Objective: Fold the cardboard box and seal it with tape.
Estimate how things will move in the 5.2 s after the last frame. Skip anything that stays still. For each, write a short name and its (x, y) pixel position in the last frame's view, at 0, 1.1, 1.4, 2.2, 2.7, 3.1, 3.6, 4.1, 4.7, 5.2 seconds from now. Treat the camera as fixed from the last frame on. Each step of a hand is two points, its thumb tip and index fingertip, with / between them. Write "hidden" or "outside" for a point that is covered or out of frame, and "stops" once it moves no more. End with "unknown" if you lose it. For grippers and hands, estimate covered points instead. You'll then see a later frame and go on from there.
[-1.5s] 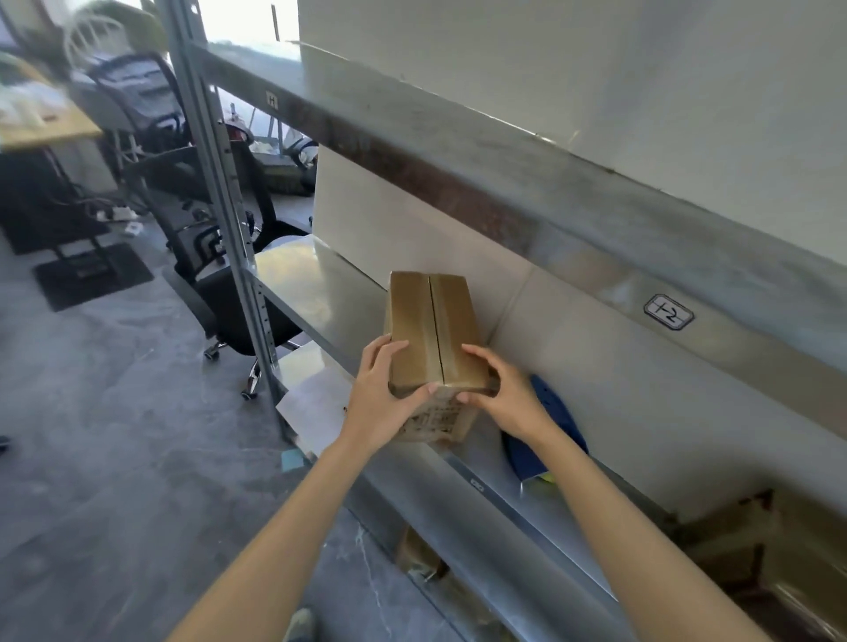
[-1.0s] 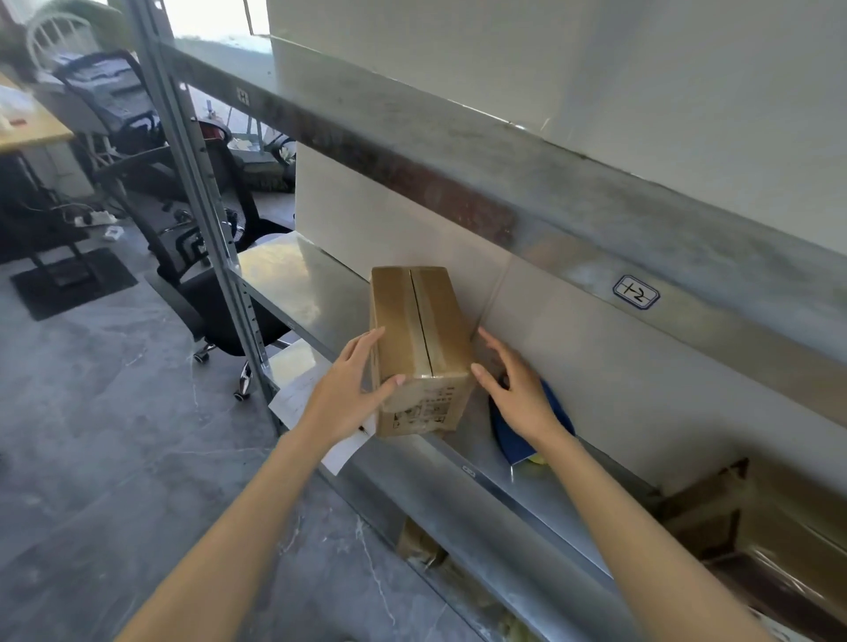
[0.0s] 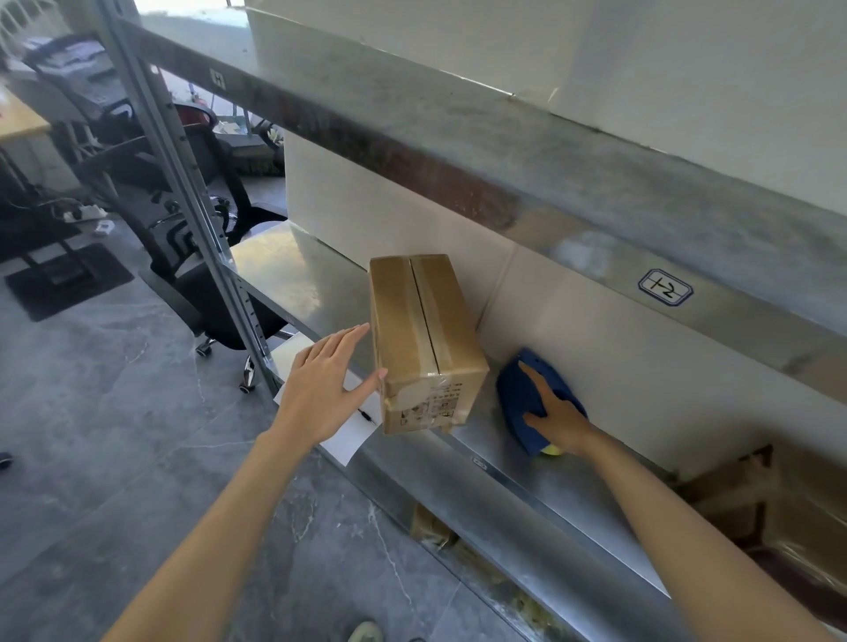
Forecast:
blue tape dispenser: (536, 402) (544, 373) (496, 390) (469, 407) (498, 399) (532, 414) (532, 413) (524, 405) stops
left hand: (385, 367)/(365, 324) (406, 351)/(404, 322) (412, 347)/(420, 315) (397, 367)/(423, 365) (373, 355)/(377, 358) (364, 379)/(363, 383) (373, 377)/(385, 351) (379, 381)/(386, 354) (382, 366)/(385, 350) (390, 376)/(391, 349)
right hand: (527, 415)/(524, 362) (530, 374)/(534, 328) (488, 402)/(474, 347) (464, 421)/(439, 374) (496, 407)/(472, 356) (527, 426)/(502, 372) (528, 425)/(502, 374) (521, 419)/(496, 367) stops

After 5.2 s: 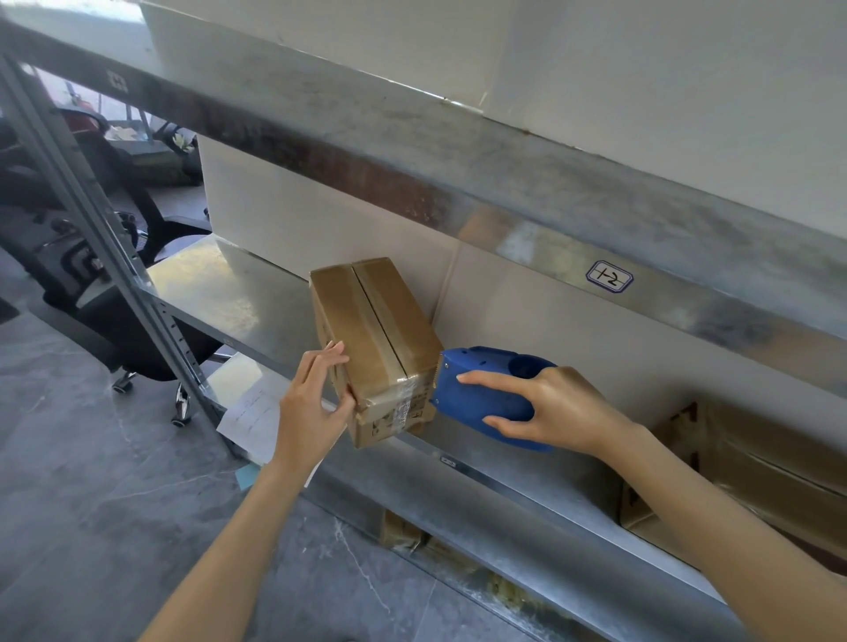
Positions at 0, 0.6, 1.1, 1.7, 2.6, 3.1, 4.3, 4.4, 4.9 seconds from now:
small brown cardboard box with black printing: (376, 351) (375, 352) (356, 348) (365, 344) stops
blue tape dispenser: (494, 394) (495, 399) (452, 396) (482, 385) (509, 382) (468, 368) (470, 385) (470, 385) (484, 383)
left hand: (350, 388)/(348, 361) (385, 411)/(357, 355) (337, 400)/(325, 349) (341, 397)/(329, 346) (342, 397)/(327, 341) (341, 398)/(328, 341) (345, 404)/(328, 341) (348, 404)/(328, 341) (339, 390)/(328, 343)
right hand: (490, 410)/(462, 363) (485, 408)/(457, 362) (443, 413)/(414, 366) (473, 407)/(441, 364) (492, 392)/(472, 348) (448, 398)/(427, 346) (459, 384)/(470, 335) (447, 380)/(457, 328) (394, 380)/(393, 336)

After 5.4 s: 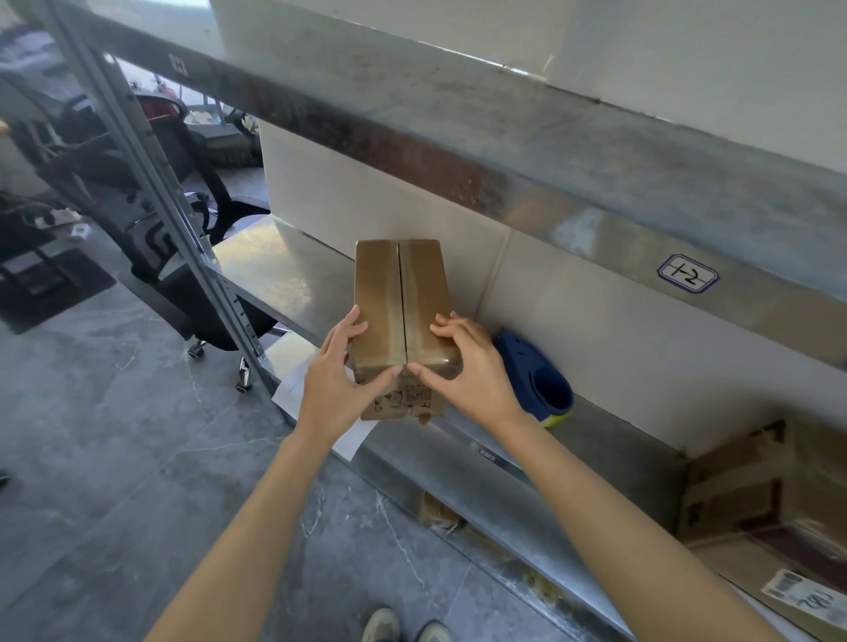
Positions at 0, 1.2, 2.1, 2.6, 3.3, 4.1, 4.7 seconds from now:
left hand: (401, 368)/(364, 317) (351, 353)/(369, 325) (352, 357)/(364, 327) (379, 375)/(368, 326) (374, 377)/(365, 322) (411, 388)/(396, 348) (374, 302)/(367, 279)
right hand: (414, 365)/(433, 330) (455, 344)/(434, 329) (456, 344)/(440, 318) (425, 373)/(433, 320) (441, 375)/(434, 316) (482, 338)/(475, 314) (442, 326)/(472, 295)

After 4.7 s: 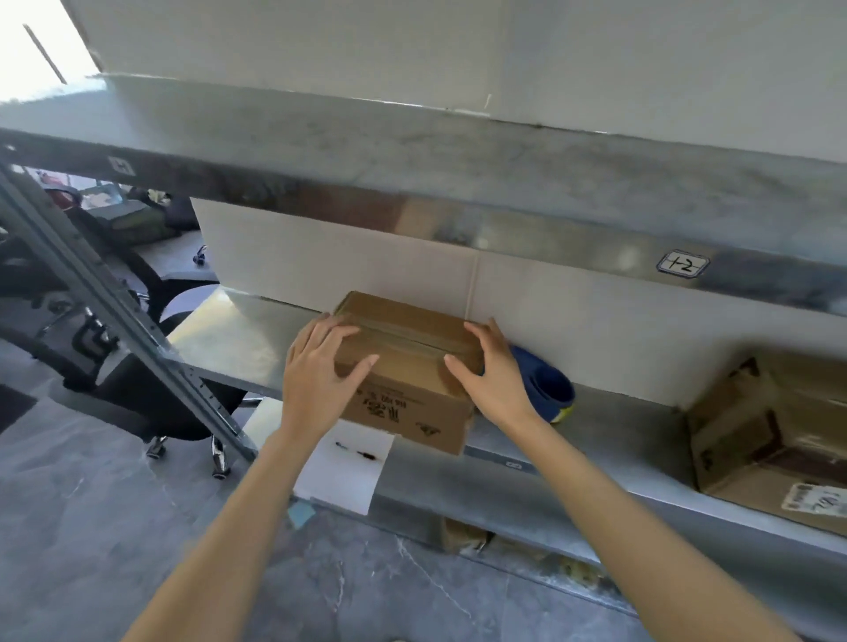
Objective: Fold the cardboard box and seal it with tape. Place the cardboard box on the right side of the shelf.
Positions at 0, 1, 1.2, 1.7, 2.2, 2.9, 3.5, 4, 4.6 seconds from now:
small brown cardboard box with black printing: (404, 371) (395, 362) (396, 362) (395, 361) (394, 359) (390, 360) (349, 349) (328, 341) (254, 326)
blue tape dispenser: (540, 385) (540, 385) (540, 385) (540, 385) (540, 385) (540, 385) (512, 385) (477, 379) (403, 360)
left hand: (376, 352)/(359, 330) (364, 342)/(355, 309) (367, 342)/(358, 308) (368, 343)/(355, 299) (367, 344)/(357, 308) (355, 376)/(339, 325) (311, 372)/(289, 326) (289, 362)/(268, 316) (211, 345)/(195, 295)
right hand: (446, 356)/(463, 319) (431, 347)/(459, 318) (430, 347)/(457, 317) (436, 348)/(463, 314) (436, 346)/(455, 316) (432, 378)/(458, 333) (510, 396)/(528, 360) (476, 393)/(490, 351) (397, 370)/(419, 334)

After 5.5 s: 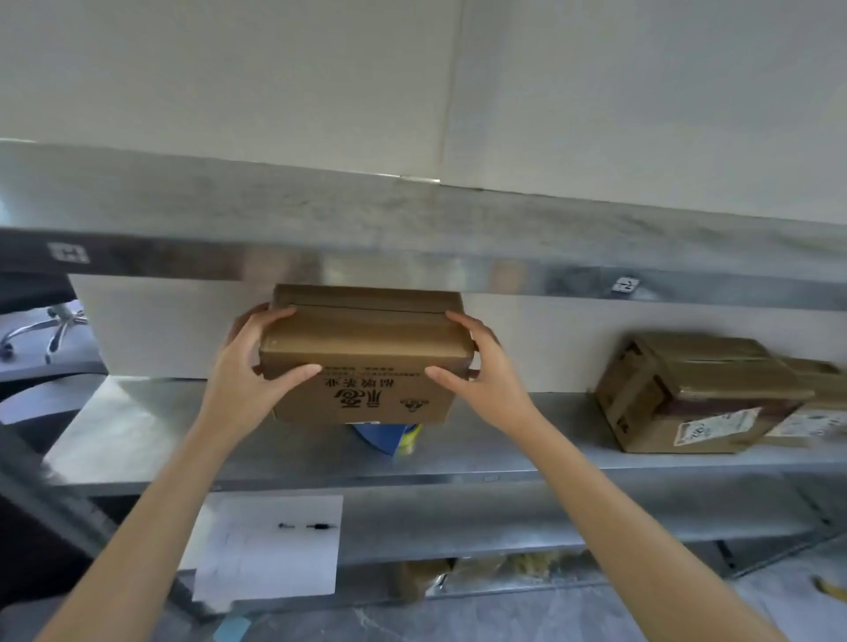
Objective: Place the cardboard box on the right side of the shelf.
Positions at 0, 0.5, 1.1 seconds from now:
small brown cardboard box with black printing: (367, 353) (559, 385) (553, 389)
left hand: (317, 366)/(296, 310) (524, 399)/(508, 352) (518, 404)/(503, 361)
right hand: (429, 366)/(449, 311) (605, 400)/(615, 354) (604, 401)/(609, 363)

